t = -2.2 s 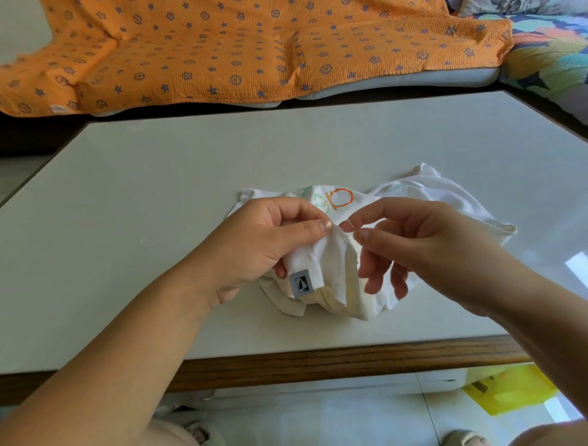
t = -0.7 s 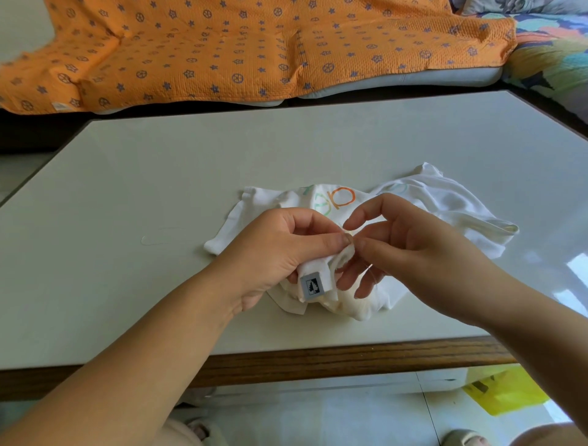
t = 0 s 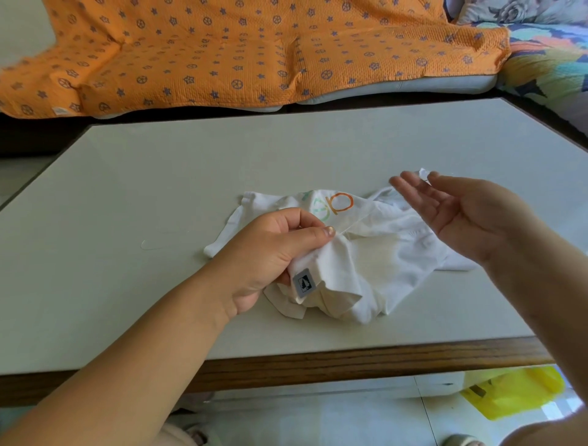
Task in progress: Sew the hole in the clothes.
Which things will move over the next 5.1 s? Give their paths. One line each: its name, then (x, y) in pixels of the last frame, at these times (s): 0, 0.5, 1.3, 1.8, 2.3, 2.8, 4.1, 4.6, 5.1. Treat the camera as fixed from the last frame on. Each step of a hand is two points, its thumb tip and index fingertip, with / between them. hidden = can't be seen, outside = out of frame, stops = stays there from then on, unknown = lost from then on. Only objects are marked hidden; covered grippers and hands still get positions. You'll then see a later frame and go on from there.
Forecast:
white T-shirt with colorful letters: (358, 250) (362, 249) (348, 257) (340, 263) (343, 256) (350, 253) (341, 261) (343, 266) (351, 211)
sewing needle with white thread: (426, 177) (436, 172) (355, 235) (339, 233) (352, 239) (357, 227) (343, 245) (342, 243) (341, 225)
left hand: (333, 233)/(328, 237) (333, 234)/(325, 236) (322, 222)/(322, 227) (332, 227)/(329, 231) (328, 228)/(328, 231) (326, 227)/(325, 229) (325, 235)/(329, 238) (338, 248)/(335, 247) (340, 255)/(356, 248)
right hand: (427, 179)/(421, 176) (442, 174)/(434, 178) (356, 236)/(365, 235) (343, 245)/(349, 245) (356, 247)/(367, 247) (361, 234)/(373, 232) (353, 251)/(343, 255) (350, 246)/(352, 255) (345, 235)/(339, 239)

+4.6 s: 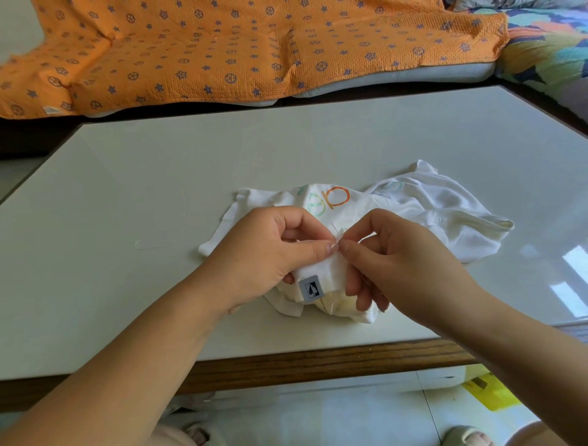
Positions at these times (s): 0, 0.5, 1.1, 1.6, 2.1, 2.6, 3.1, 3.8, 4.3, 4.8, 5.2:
white T-shirt with colorful letters: (338, 262) (346, 205) (360, 247) (356, 249) (358, 247) (355, 247) (351, 245) (341, 245) (339, 253) stops
sewing needle with white thread: (337, 239) (336, 220) (405, 170) (419, 161) (421, 172) (417, 174) (373, 194) (349, 210) (335, 232) stops
left hand: (333, 244)/(330, 243) (335, 251)/(351, 244) (339, 246)/(350, 246) (332, 248)/(345, 250) (329, 247)/(342, 247) (331, 252)/(342, 254) (326, 230)/(332, 233) (317, 225)/(322, 224) (318, 230)/(327, 228) (319, 232)/(328, 230) (319, 232)/(331, 232)
right hand: (345, 241)/(347, 250) (340, 230)/(334, 235) (397, 173)/(399, 169) (429, 161)/(426, 164) (432, 174)/(424, 180) (424, 176)/(419, 179) (381, 190)/(379, 195) (356, 218)/(358, 226) (347, 236)/(340, 241) stops

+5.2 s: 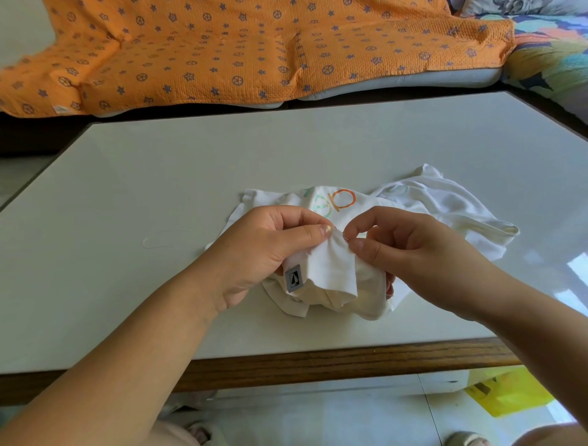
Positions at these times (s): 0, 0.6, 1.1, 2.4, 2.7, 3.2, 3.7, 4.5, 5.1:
white T-shirt with colorful letters: (345, 256) (344, 257) (341, 258) (369, 246) (364, 247) (343, 255) (339, 257) (339, 259) (335, 263)
sewing needle with white thread: (341, 235) (341, 235) (344, 233) (449, 161) (449, 164) (354, 218) (341, 240) (340, 238) (338, 227)
left hand: (327, 233)/(339, 234) (334, 237)/(341, 237) (339, 238)/(346, 239) (334, 239)/(333, 237) (334, 240)/(333, 236) (328, 236)/(334, 236) (328, 232)/(335, 233) (334, 235)/(336, 235) (341, 248)/(344, 240)
right hand: (353, 241)/(345, 246) (352, 242)/(347, 249) (347, 237)/(350, 247) (446, 169)/(439, 173) (454, 170)/(445, 171) (349, 239)/(351, 243) (351, 251)/(340, 252) (349, 249)/(341, 250) (348, 236)/(348, 241)

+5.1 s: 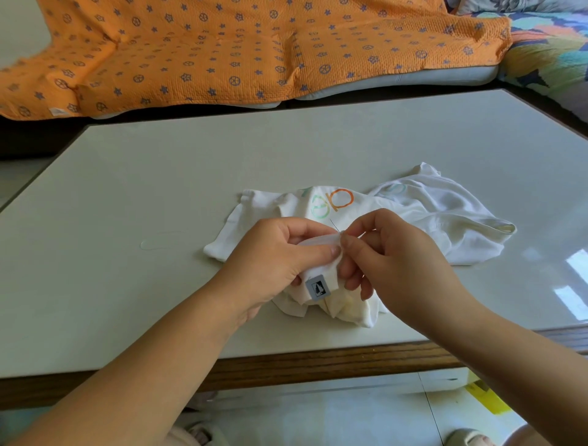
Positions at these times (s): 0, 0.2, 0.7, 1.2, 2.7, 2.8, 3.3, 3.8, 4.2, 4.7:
white T-shirt with colorful letters: (333, 263) (328, 267) (359, 252) (361, 249) (338, 255) (337, 256) (346, 253) (342, 256) stops
sewing needle with white thread: (335, 227) (335, 227) (353, 223) (410, 165) (340, 219) (339, 223) (347, 224) (337, 236) stops
left hand: (339, 247)/(341, 240) (337, 248)/(350, 239) (344, 245)/(350, 242) (337, 248)/(345, 245) (329, 236)/(336, 234) (330, 237)/(336, 236) (326, 235)/(330, 234) (322, 236)/(332, 236) (324, 237)/(332, 239) (331, 242)/(337, 239)
right hand: (346, 236)/(346, 241) (342, 233)/(340, 231) (360, 206)/(360, 213) (403, 176)/(399, 180) (337, 230)/(344, 235) (335, 234)/(344, 238) (353, 232)/(358, 234) (347, 240)/(344, 246) (347, 241)/(341, 247) (342, 242)/(336, 250)

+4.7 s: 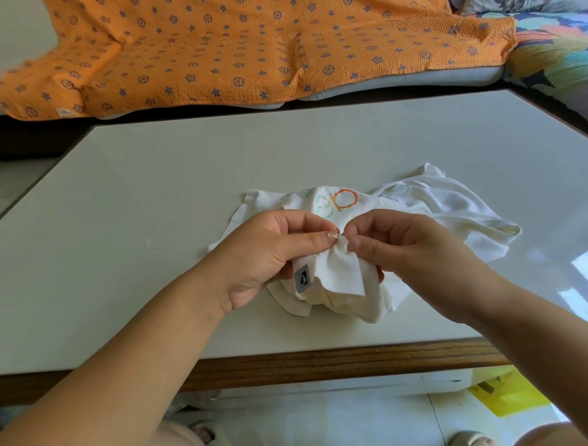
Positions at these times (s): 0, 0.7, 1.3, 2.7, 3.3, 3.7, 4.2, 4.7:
white T-shirt with colorful letters: (345, 259) (346, 264) (359, 251) (344, 256) (348, 253) (347, 254) (341, 255) (344, 260)
sewing needle with white thread: (337, 236) (335, 223) (393, 187) (342, 228) (345, 225) (344, 226) (345, 235) (343, 234)
left hand: (336, 242)/(342, 239) (350, 248)/(347, 245) (337, 243)/(338, 244) (333, 229)/(332, 229) (331, 233)/(335, 231) (331, 230)/(335, 231) (329, 231)/(333, 230) (339, 239)/(342, 238)
right hand: (347, 242)/(341, 250) (349, 236)/(341, 237) (393, 191)/(396, 187) (343, 232)/(346, 236) (354, 229)/(355, 232) (354, 238)/(352, 244) (355, 245)/(344, 247) (350, 239)/(347, 245)

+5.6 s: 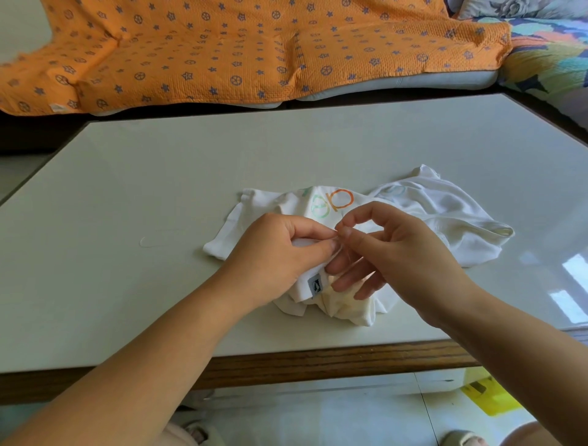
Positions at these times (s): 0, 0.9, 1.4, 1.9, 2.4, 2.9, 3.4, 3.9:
white T-shirt with colorful letters: (354, 241) (360, 249) (358, 250) (342, 254) (341, 259) (341, 254) (338, 255) (337, 257)
sewing needle with white thread: (334, 225) (428, 164) (375, 202) (341, 214) (330, 232) (351, 228) (334, 235) (335, 238)
left hand: (340, 240)/(349, 238) (333, 249)/(340, 242) (329, 246)/(336, 239) (328, 241)/(330, 238) (322, 234)/(325, 234) stops
right hand: (341, 228)/(339, 234) (426, 167)/(422, 170) (375, 203)/(374, 209) (349, 227)/(349, 232) (342, 240)/(334, 249) (358, 235)/(348, 240) (349, 245)/(340, 251) (347, 251)/(340, 254)

